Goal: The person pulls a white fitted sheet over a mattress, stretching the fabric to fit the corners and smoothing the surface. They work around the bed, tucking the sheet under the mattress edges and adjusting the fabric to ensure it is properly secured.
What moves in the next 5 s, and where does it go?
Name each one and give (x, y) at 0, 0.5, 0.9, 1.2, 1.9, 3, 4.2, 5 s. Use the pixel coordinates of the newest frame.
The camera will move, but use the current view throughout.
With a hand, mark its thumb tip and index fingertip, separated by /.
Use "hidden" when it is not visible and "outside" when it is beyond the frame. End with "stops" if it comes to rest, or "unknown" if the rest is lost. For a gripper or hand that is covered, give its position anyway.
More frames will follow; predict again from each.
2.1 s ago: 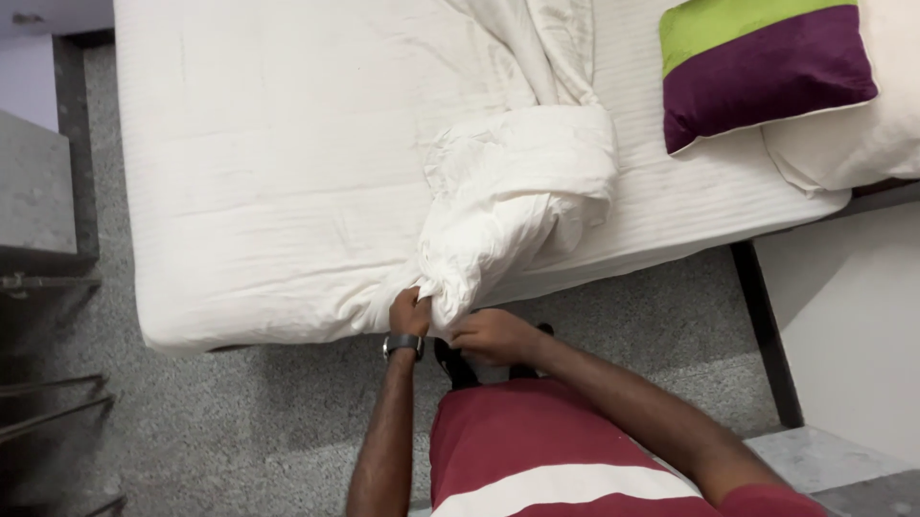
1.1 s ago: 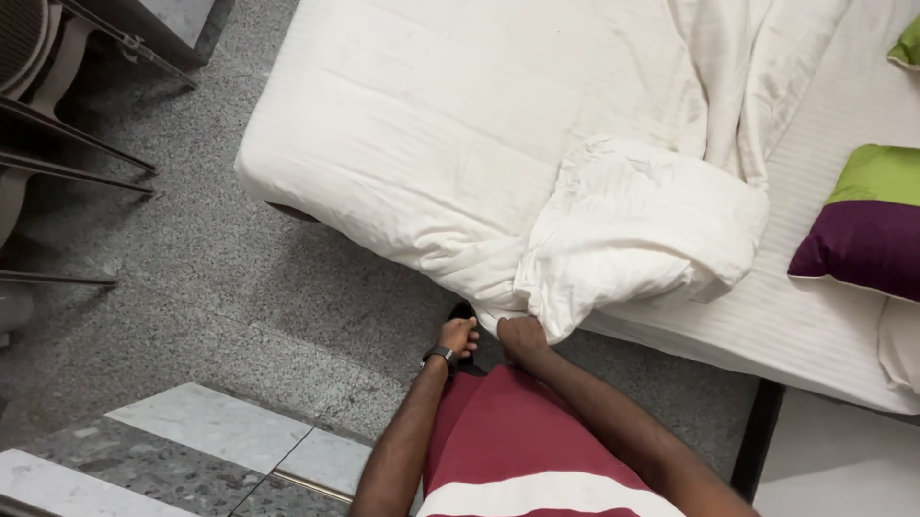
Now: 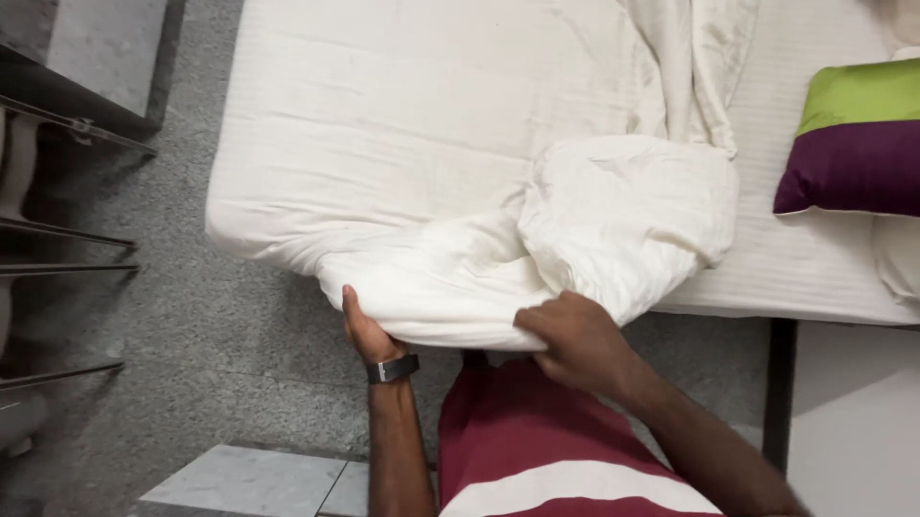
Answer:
white bed sheet: (496, 201) (453, 184) (437, 220) (431, 232) (438, 228) (403, 245) (431, 255) (446, 247)
left hand: (344, 291)/(357, 267) (381, 270)/(398, 266) (379, 314)/(391, 307) (361, 327)/(378, 326) (379, 298)/(398, 303) (287, 354)/(297, 345) (340, 326)/(357, 318) (319, 341)/(334, 332)
right hand: (539, 345)/(523, 334) (520, 287)/(519, 268) (394, 346)/(355, 328) (354, 337)/(336, 318) (368, 353)/(350, 345) (364, 352)/(344, 352) (459, 257)/(439, 265) (485, 244)/(461, 238)

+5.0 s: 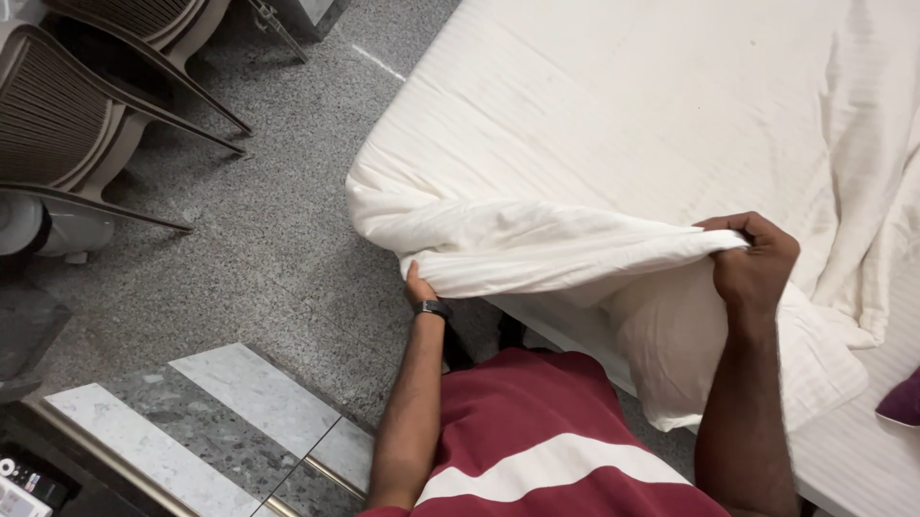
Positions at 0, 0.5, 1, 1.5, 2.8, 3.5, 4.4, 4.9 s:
white bed sheet: (625, 230) (606, 209) (595, 218) (603, 227) (606, 230) (556, 183) (586, 177) (573, 194)
left hand: (414, 258)/(425, 257) (414, 261)/(428, 260) (406, 249)/(425, 250) (425, 268)/(435, 269) (424, 246)/(445, 267) (438, 245)/(461, 258) (481, 228)/(482, 230) (439, 245)/(435, 256)
right hand: (731, 241)/(711, 224) (566, 269)/(582, 221) (458, 303)/(434, 259) (468, 287)/(467, 282) (537, 317)/(527, 301) (600, 201)/(576, 178) (577, 207)/(575, 187) (552, 263)/(532, 255)

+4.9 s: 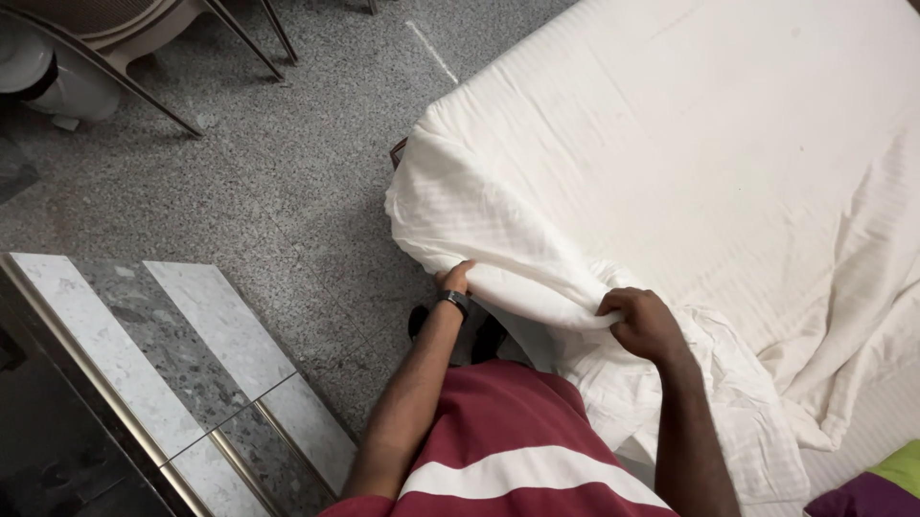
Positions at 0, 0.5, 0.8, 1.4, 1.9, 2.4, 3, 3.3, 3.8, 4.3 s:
white bed sheet: (640, 251) (645, 261) (644, 269) (612, 259) (607, 260) (608, 269) (643, 205) (658, 192) (664, 150) (654, 135)
left hand: (473, 259)/(462, 265) (475, 257)/(467, 243) (486, 259)/(480, 245) (474, 285)/(483, 281) (448, 260)/(462, 265) (427, 195)/(436, 192) (456, 215)/(463, 202) (493, 233)/(481, 218) (485, 161)/(487, 154) (520, 102)/(511, 119)
right hand: (621, 329)/(601, 316) (542, 304)/(534, 275) (448, 250)/(451, 220) (476, 226)/(476, 231) (497, 252)/(487, 237) (507, 242)/(508, 228) (557, 179)/(553, 157) (570, 158)/(564, 144) (567, 202)/(595, 193) (474, 170)/(503, 187)

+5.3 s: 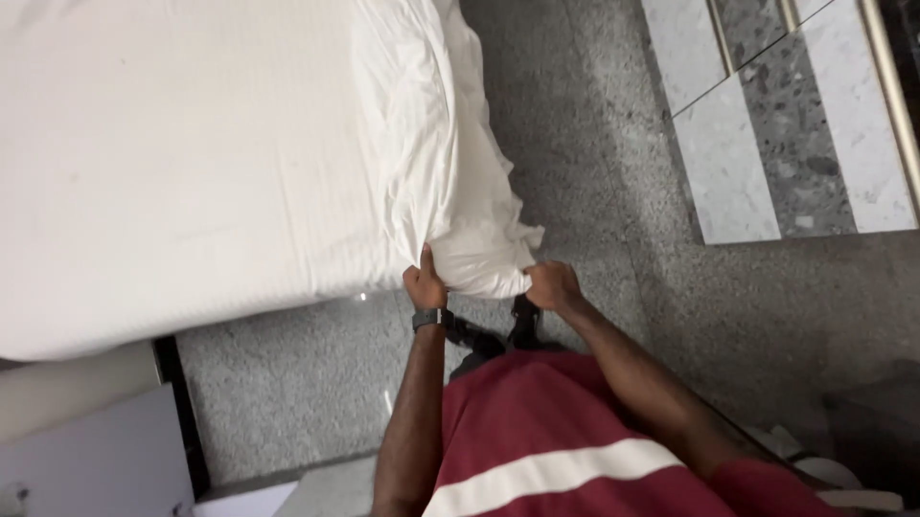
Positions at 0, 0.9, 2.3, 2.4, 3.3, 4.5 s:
white bed sheet: (388, 158) (388, 163) (389, 175) (394, 169) (401, 178) (382, 179)
left hand: (423, 249)/(435, 282) (424, 275)/(422, 273) (385, 288)/(388, 279) (399, 289)/(402, 281) (369, 310)/(372, 312) (430, 268)/(393, 268)
right hand: (522, 284)/(526, 278) (526, 216)/(522, 222) (520, 155)/(512, 150) (503, 186)/(506, 158) (535, 242)/(538, 248) (465, 321)/(461, 314)

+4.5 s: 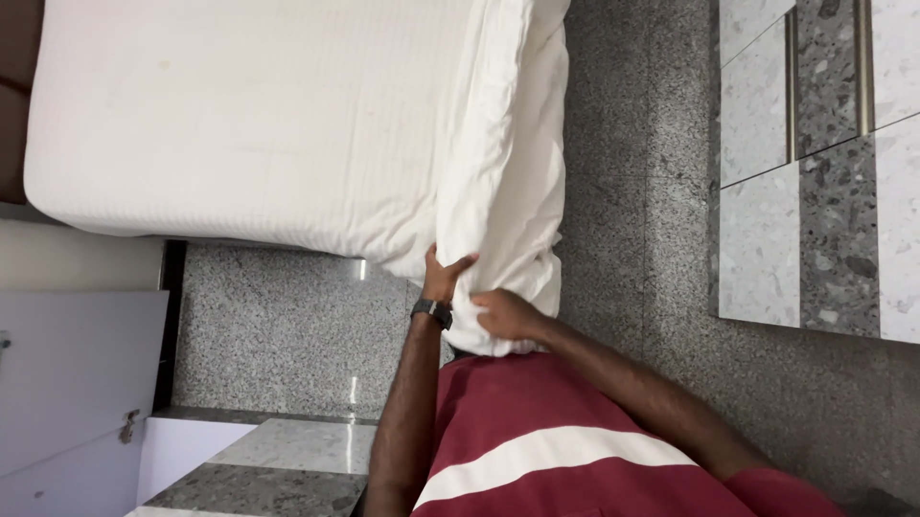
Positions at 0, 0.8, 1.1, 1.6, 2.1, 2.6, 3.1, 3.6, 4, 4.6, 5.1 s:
white bed sheet: (453, 158) (470, 153) (478, 150) (488, 138) (464, 131) (455, 118) (474, 126) (449, 132) (480, 133) (484, 130) (479, 137)
left hand: (469, 254)/(434, 245) (514, 264)/(512, 233) (477, 253)/(488, 253) (460, 247)/(466, 249) (468, 201)/(467, 184) (490, 190)/(488, 176) (486, 192)/(482, 196) (446, 248)/(433, 220) (470, 232)/(442, 226) (432, 235)/(436, 233) (433, 216)/(438, 230)
right hand: (486, 314)/(483, 307) (541, 196)/(528, 199) (579, 190)/(530, 186) (618, 104)/(537, 85) (550, 162)/(534, 161) (538, 233)/(538, 215) (514, 224)/(511, 202) (503, 162)/(492, 126) (537, 170)/(532, 132) (537, 195)/(533, 196) (483, 277)/(487, 269)

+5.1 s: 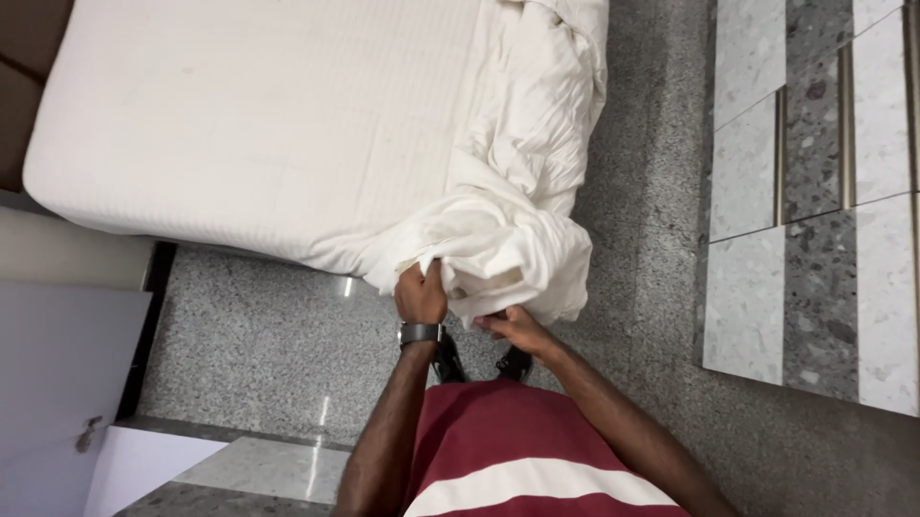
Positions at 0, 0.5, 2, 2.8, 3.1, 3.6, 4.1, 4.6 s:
white bed sheet: (482, 187) (448, 171) (397, 137) (389, 160) (309, 141) (303, 80) (323, 135) (292, 126)
left hand: (433, 259)/(436, 272) (465, 255)/(454, 251) (383, 236)/(353, 211) (296, 201)/(301, 220) (161, 125)/(172, 154) (232, 187)/(239, 205) (207, 223)/(242, 221) (105, 230)/(112, 227)
right hand: (477, 321)/(480, 311) (426, 244)/(437, 228) (358, 137)/(375, 142) (307, 253)/(303, 234) (254, 210)/(250, 195) (234, 85)/(251, 72) (275, 122)/(287, 100) (291, 105)/(303, 86)

